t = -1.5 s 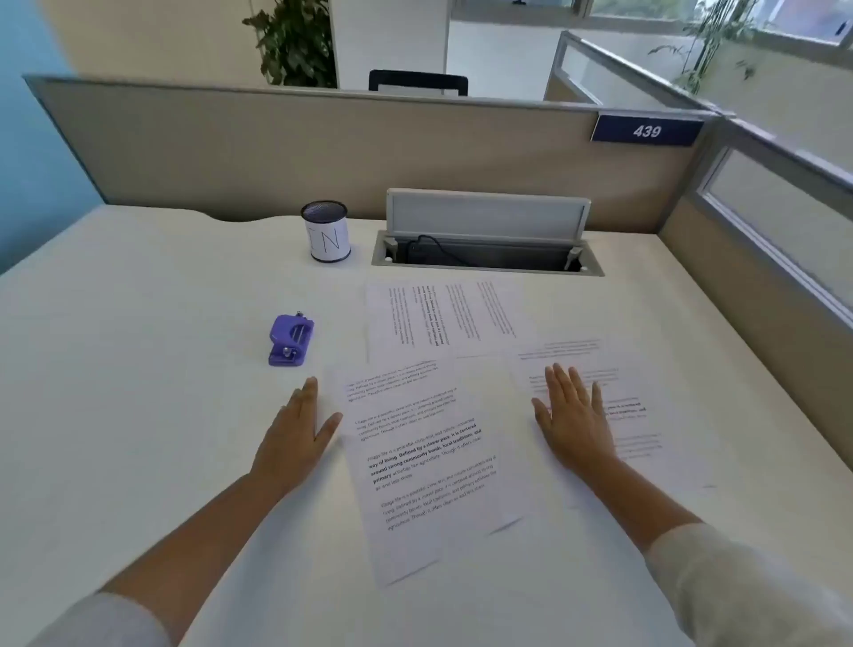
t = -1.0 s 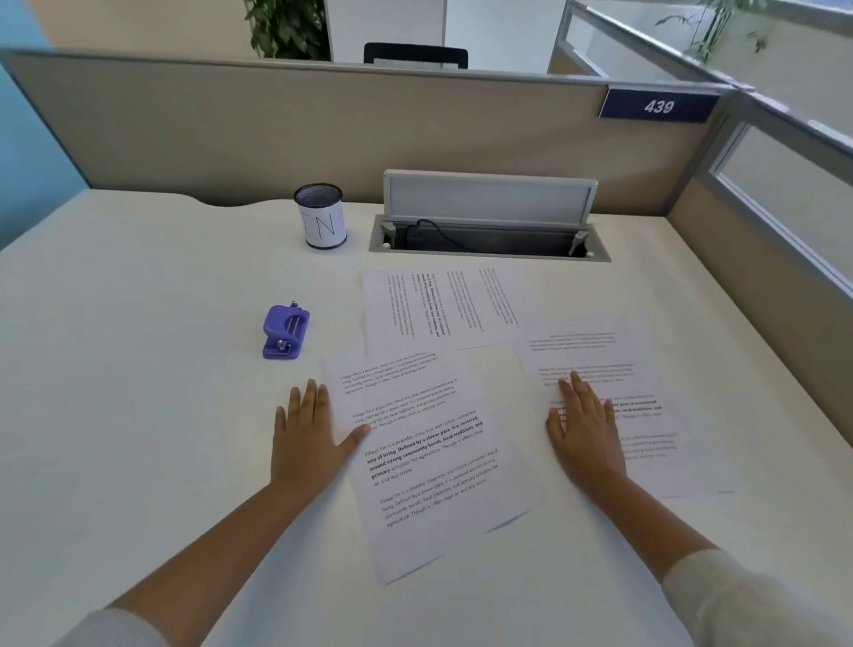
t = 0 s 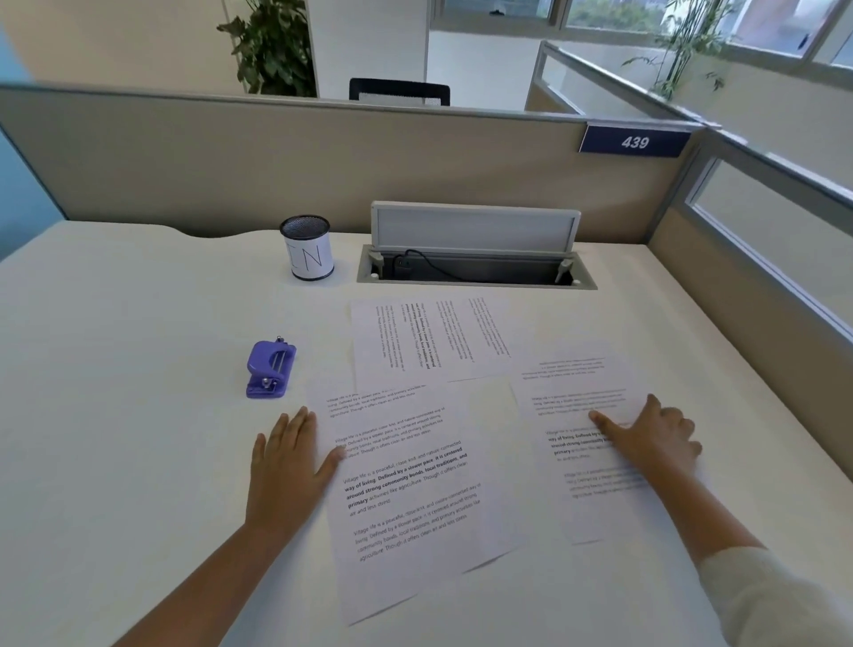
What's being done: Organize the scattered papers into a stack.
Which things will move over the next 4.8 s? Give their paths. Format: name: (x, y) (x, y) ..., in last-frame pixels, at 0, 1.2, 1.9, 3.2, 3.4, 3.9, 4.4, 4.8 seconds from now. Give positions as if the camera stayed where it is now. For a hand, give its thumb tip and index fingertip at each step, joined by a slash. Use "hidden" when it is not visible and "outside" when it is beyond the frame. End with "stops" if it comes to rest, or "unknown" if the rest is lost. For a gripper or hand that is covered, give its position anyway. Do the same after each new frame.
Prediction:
printed white paper sheets: (600, 438) (603, 378) (424, 410) (402, 429) (402, 432) (402, 433) (401, 423) (394, 416)
printed white paper sheets: (437, 334) (386, 334) (336, 305) (503, 344) (530, 355) (536, 360) (528, 354) (524, 294)
left hand: (342, 441)/(308, 425) (387, 422)/(376, 404) (359, 412)/(371, 418) (328, 425)/(331, 438) (331, 425)/(334, 438) (331, 424)/(336, 433) (333, 414)/(343, 418) (340, 406)/(351, 404)
right hand: (593, 412)/(654, 404) (619, 356)/(627, 358) (456, 359)/(477, 347) (520, 385)/(524, 367) (566, 375)/(585, 365) (541, 385)/(596, 377) (575, 347)/(589, 325) (582, 282)/(602, 241)

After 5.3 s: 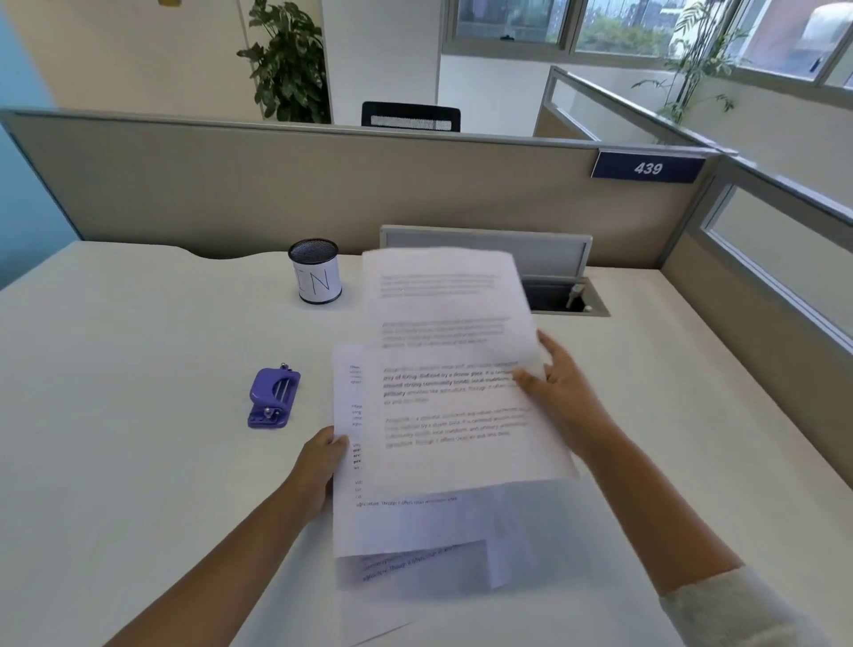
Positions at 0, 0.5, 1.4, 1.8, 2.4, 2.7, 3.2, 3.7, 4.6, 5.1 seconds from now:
printed white paper sheets: (456, 374) (422, 447) (437, 351) (440, 341) (434, 353) (395, 357) (375, 445) (384, 461) (423, 438) (367, 484)
printed white paper sheets: (426, 590) (426, 590) (426, 590) (426, 590) (426, 590) (426, 590) (511, 464) (513, 464) (536, 336) (422, 429)
left hand: (350, 439)/(360, 436) (361, 434)/(373, 433) (364, 343)/(357, 322) (368, 339)/(353, 315) (362, 356)/(359, 342) (322, 372)/(331, 372) (302, 446)/(310, 437) (312, 456)/(319, 453) (348, 445)/(345, 444) (330, 434)/(347, 446)
right hand: (512, 373)/(533, 334) (474, 439)/(490, 401) (504, 350)/(502, 320) (501, 333)/(503, 311) (485, 361)/(503, 329) (473, 470)/(518, 410) (507, 442)/(553, 397) (512, 446)/(560, 397) (543, 338)/(560, 323) (453, 411)/(459, 400)

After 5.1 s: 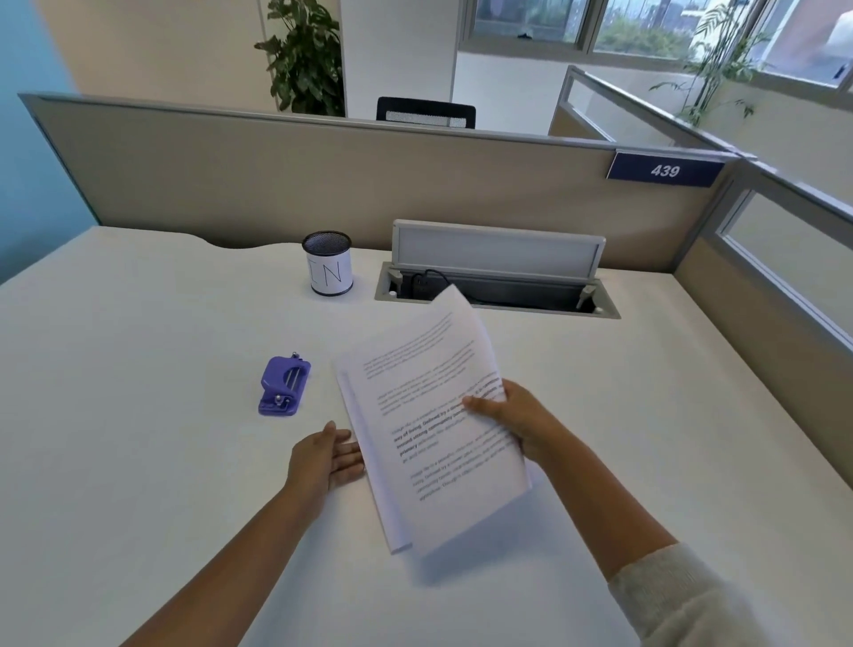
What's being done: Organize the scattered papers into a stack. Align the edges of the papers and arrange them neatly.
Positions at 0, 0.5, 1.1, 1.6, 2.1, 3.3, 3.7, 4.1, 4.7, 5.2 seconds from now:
printed white paper sheets: (436, 416) (444, 434) (463, 417) (476, 358) (468, 345) (477, 335) (474, 364) (455, 375) (507, 343) (493, 352)
left hand: (338, 424)/(354, 436) (373, 430)/(380, 422) (383, 384)/(394, 374) (415, 347)/(409, 329) (402, 344)/(410, 328) (367, 341)/(370, 329) (372, 363)/(375, 348) (374, 369)/(378, 359) (380, 387)/(385, 372) (406, 355)/(415, 343)
right hand: (461, 405)/(467, 394) (485, 408)/(511, 399) (521, 379)/(520, 371) (534, 341)/(530, 328) (522, 362)/(529, 346) (556, 378)/(550, 355) (550, 381)/(548, 365) (539, 398)/(580, 385) (532, 384)/(530, 357) (524, 373)/(519, 350)

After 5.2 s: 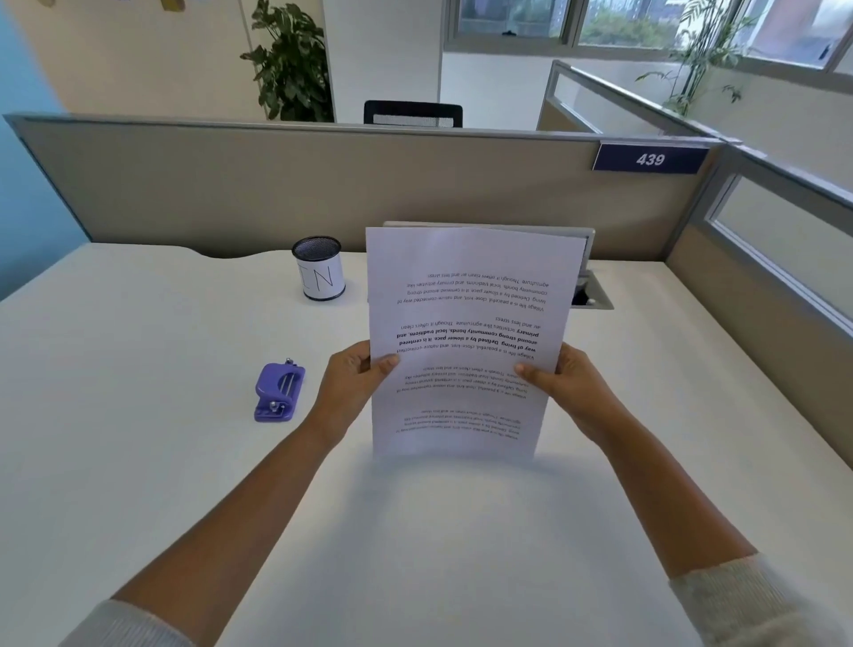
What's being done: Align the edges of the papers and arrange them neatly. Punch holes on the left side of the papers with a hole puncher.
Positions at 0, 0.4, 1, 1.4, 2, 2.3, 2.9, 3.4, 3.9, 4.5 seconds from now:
printed white paper sheets: (464, 344) (468, 334) (436, 311) (452, 327) (464, 371) (456, 381) (450, 375) (466, 429) (464, 438) (480, 444)
left hand: (396, 355)/(404, 342) (401, 353)/(408, 342) (384, 341)/(388, 323) (350, 344)/(351, 328) (388, 365)/(384, 345) (373, 358)/(378, 349) (382, 399)/(382, 386) (363, 432)/(367, 430) (372, 451)/(381, 441) (274, 381)/(259, 394)
right hand: (515, 367)/(509, 345) (512, 365)/(509, 348) (520, 379)/(542, 375) (535, 377)/(531, 362) (553, 376)/(550, 363) (552, 377)/(546, 367) (511, 405)/(505, 397) (537, 429)/(524, 414) (532, 426)/(521, 416) (546, 431)/(534, 426)

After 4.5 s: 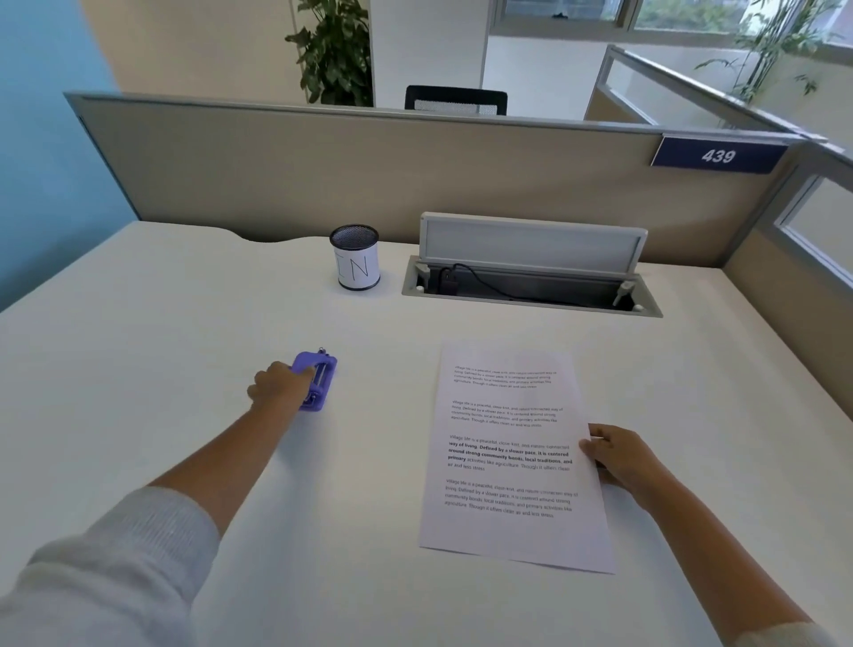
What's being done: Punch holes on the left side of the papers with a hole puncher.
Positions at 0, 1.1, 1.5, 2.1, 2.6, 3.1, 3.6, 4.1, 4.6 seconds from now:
printed white paper sheets: (512, 451) (515, 439) (506, 435) (512, 443) (511, 432) (513, 438) (508, 445) stops
purple hole puncher: (315, 379) (390, 408) (410, 410) (420, 414) (430, 421) (433, 417) stops
left hand: (307, 370)/(291, 382) (387, 393)/(379, 403) (405, 394)/(400, 406) (415, 399)/(411, 412) (428, 403)/(421, 420) (424, 403)/(410, 423) (413, 372)/(396, 397) (411, 364)/(402, 385) (399, 376)/(398, 375)
right hand: (584, 444)/(571, 437) (582, 439)/(578, 426) (571, 443)/(565, 431) (577, 444)/(572, 433) (575, 430)/(575, 416) (575, 438)/(573, 424) (577, 426)/(571, 422) stops

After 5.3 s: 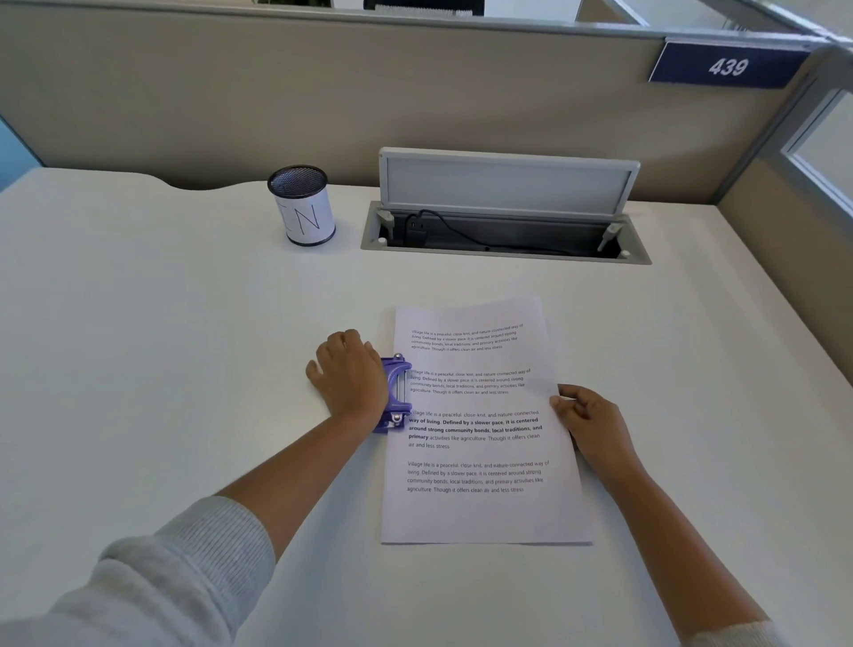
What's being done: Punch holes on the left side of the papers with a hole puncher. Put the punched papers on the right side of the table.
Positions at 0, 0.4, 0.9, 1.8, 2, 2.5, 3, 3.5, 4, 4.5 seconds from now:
printed white paper sheets: (477, 416) (475, 418) (479, 417) (480, 418) (482, 418) (484, 421) (525, 366) (605, 278) (581, 322) (624, 302)
purple hole puncher: (393, 394) (391, 394) (394, 394) (314, 368) (283, 367) (261, 358) stops
left hand: (362, 348)/(353, 344) (363, 348)/(351, 349) (383, 338)/(363, 358) (308, 342)/(291, 370) (280, 339)/(261, 367) (257, 332)/(242, 355) (378, 322)/(383, 317) (467, 300)/(486, 293) (465, 355)/(484, 342) (498, 371)/(512, 390)
right hand: (553, 399)/(547, 391) (554, 400)/(547, 392) (555, 400)/(549, 390) (558, 396)/(550, 388) (559, 395)/(551, 389) (558, 396)/(550, 389) (598, 372)/(583, 366) (705, 333)/(701, 328) (646, 384)/(640, 376) (670, 399)/(662, 393)

